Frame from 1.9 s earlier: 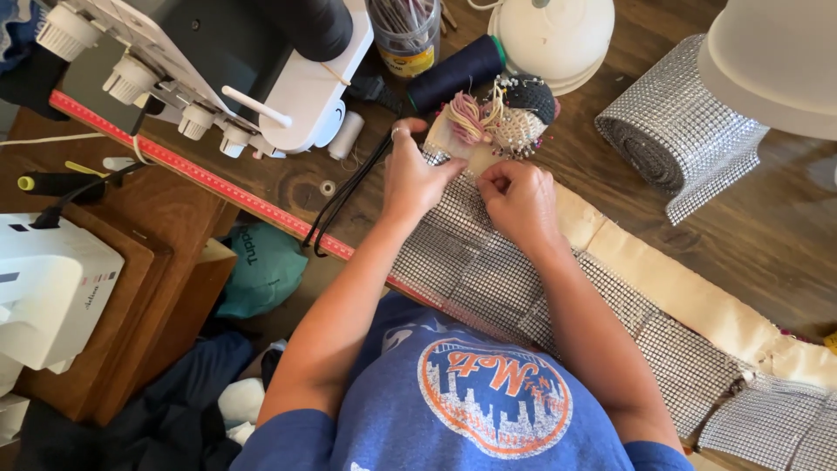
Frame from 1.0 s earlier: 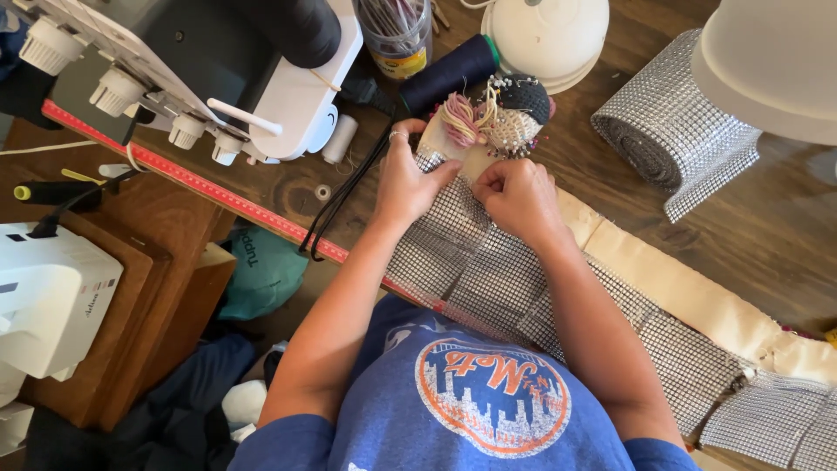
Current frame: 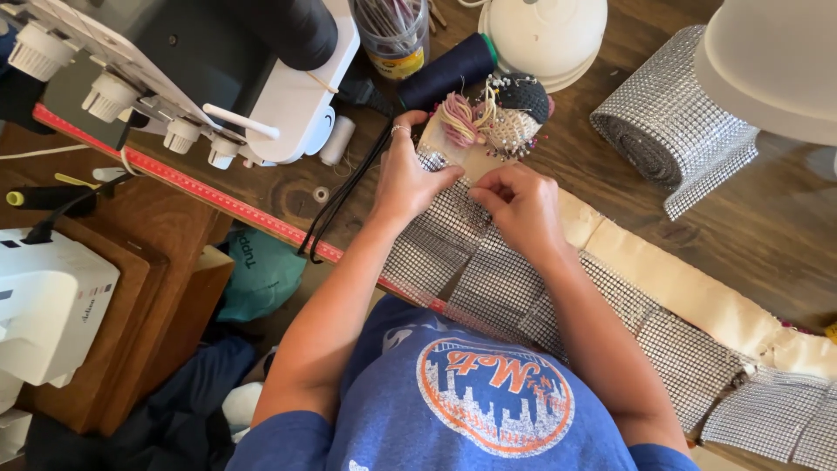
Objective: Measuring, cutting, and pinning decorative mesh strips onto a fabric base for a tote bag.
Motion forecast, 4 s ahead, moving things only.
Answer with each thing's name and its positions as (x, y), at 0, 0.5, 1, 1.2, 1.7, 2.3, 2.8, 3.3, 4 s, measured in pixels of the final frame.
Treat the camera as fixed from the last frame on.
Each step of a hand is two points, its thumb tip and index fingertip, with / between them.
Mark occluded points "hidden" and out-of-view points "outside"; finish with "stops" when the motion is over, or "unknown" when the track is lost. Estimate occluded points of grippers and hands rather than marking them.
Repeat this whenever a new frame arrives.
cream fabric strip: (641, 266) (638, 265) (637, 266) (637, 268) (638, 268) (637, 270) (635, 269) (634, 271) (643, 285)
silver rhinestone mesh piece: (433, 233) (431, 232) (431, 232) (431, 233) (426, 232) (425, 236) (421, 233) (419, 234) (409, 227)
left hand: (463, 170)/(426, 117) (462, 167)/(425, 116) (464, 170)/(427, 120) (466, 172)/(429, 120) (460, 172)/(424, 122) (462, 175)/(431, 134) (459, 185)/(437, 141) (447, 176)/(427, 130) (477, 238)/(467, 177)
right hand: (475, 193)/(478, 187) (476, 194)/(476, 191) (469, 191)/(468, 189) (465, 190)/(466, 188) (466, 189)/(470, 185) (466, 190)/(472, 187) (469, 190)/(476, 184) (477, 204)/(483, 184) (499, 219)/(505, 195)

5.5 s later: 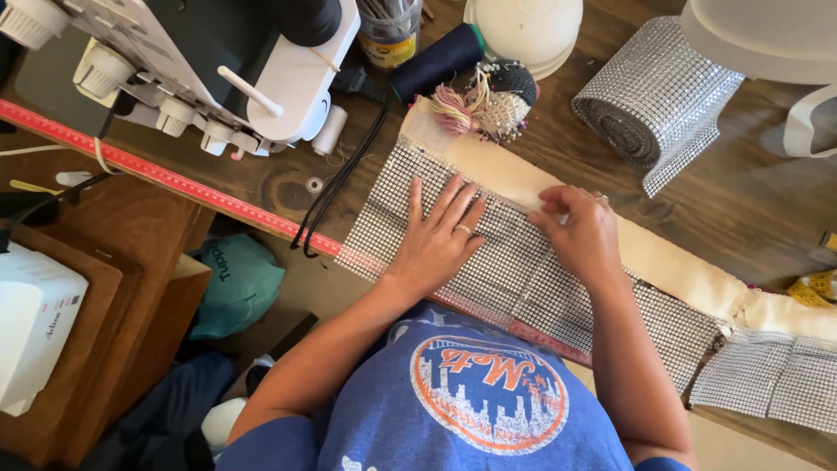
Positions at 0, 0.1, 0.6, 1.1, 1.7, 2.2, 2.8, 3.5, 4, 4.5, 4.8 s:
left hand: (488, 236)/(486, 199) (488, 235)/(486, 199) (489, 235)/(485, 199) (488, 233)/(488, 198) (487, 237)/(484, 201) (486, 221)/(473, 201) (487, 220)/(477, 202) (486, 219)/(477, 200) (486, 205)/(481, 192) (503, 169)/(505, 169) (485, 200)/(479, 195)
right hand: (530, 219)/(540, 197) (530, 220)/(539, 203) (528, 156)/(543, 145) (510, 132)/(524, 128) (513, 198)/(517, 189) (510, 199)/(516, 190) (510, 200)/(519, 192) (518, 201)/(516, 204) stops

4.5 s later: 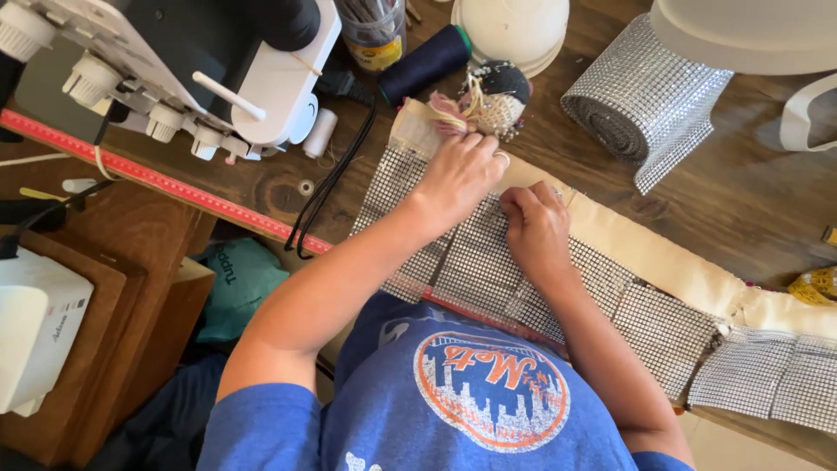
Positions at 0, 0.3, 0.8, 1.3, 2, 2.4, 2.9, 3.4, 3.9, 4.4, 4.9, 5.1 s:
left hand: (493, 167)/(495, 168) (476, 199)/(470, 194) (476, 194)/(474, 193) (476, 195)/(472, 183) (475, 198)/(474, 188) (475, 189)/(468, 191) (493, 223)/(488, 210) (493, 248)/(486, 204) (464, 236)/(469, 208) (467, 222)/(472, 208) (464, 216)/(473, 203) (476, 220)/(483, 202)

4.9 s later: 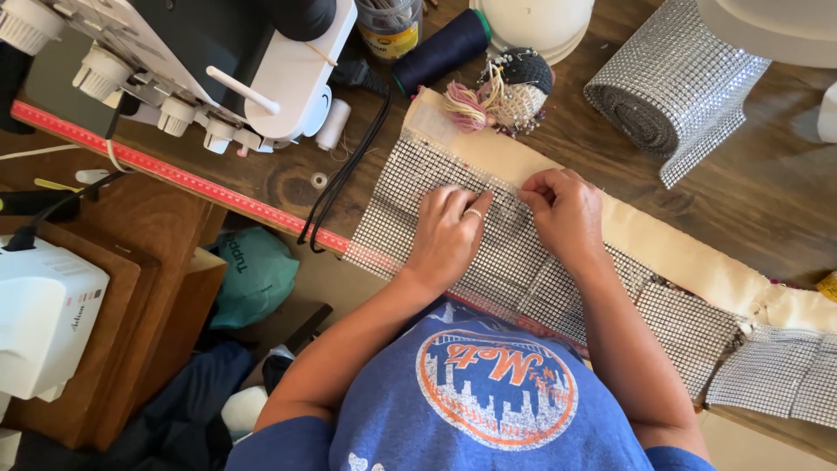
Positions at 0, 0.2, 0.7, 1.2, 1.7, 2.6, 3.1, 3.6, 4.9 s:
left hand: (480, 212)/(490, 198) (493, 216)/(501, 197) (518, 235)/(511, 194) (520, 241)/(515, 196) (520, 244)/(512, 197) (517, 246)/(506, 195) (527, 252)/(515, 192) (522, 256)/(504, 189) (532, 262)/(524, 202)
right hand: (523, 195)/(529, 189) (524, 194)/(529, 189) (521, 193)/(524, 193) (520, 195)/(521, 195) (513, 195)/(518, 193) (503, 188)/(505, 183) (541, 207)/(549, 200) (511, 195)/(518, 191) (527, 124)/(539, 116)

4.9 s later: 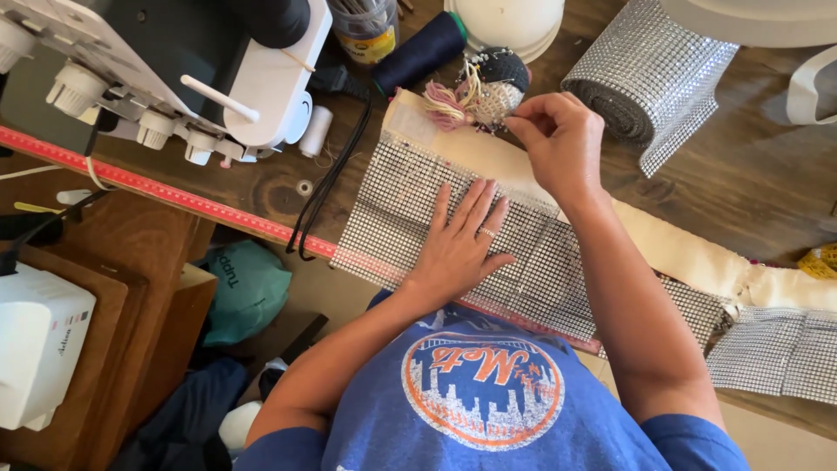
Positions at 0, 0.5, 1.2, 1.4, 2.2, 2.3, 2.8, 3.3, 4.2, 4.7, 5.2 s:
silver rhinestone mesh piece: (561, 272) (561, 272) (561, 272) (561, 272) (561, 272) (561, 272) (561, 272) (571, 281) (581, 280) stops
left hand: (521, 257)/(509, 197) (515, 256)/(509, 198) (537, 271)/(542, 212) (538, 274)/(543, 213) (537, 278)/(540, 210) (539, 279)/(535, 207) (540, 278)/(530, 209) (551, 265)/(542, 208) (561, 286)/(562, 222) (571, 293)/(567, 220) (554, 217)/(555, 179)
right hand: (508, 121)/(518, 113) (576, 138)/(584, 136) (562, 208)/(570, 212) (562, 209)/(570, 212) (552, 218)/(558, 214) (554, 219)/(559, 215) (538, 217)/(543, 210) (563, 248)/(578, 226) (575, 231)/(581, 224) (574, 230)/(582, 223) (566, 185)/(578, 177)

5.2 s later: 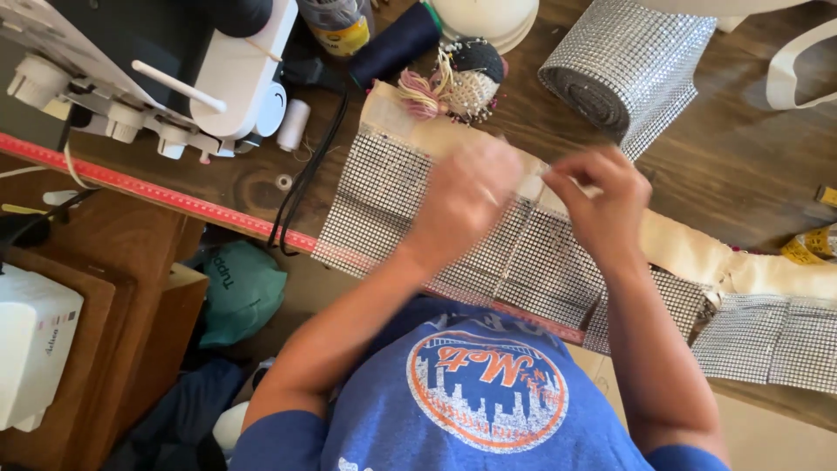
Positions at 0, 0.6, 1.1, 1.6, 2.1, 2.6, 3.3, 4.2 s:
left hand: (528, 205)/(527, 165) (474, 113)/(487, 49) (547, 270)/(551, 228) (562, 312)/(562, 236) (566, 297)/(555, 223) (564, 295)/(554, 221) (561, 292)/(554, 223) (559, 302)/(555, 225)
right hand: (541, 173)/(553, 165) (513, 100)/(516, 99) (570, 220)/(575, 217) (568, 222)/(576, 224) (568, 222)/(575, 225) (566, 222)/(574, 223) (561, 221)/(565, 216) (559, 221)/(562, 217)

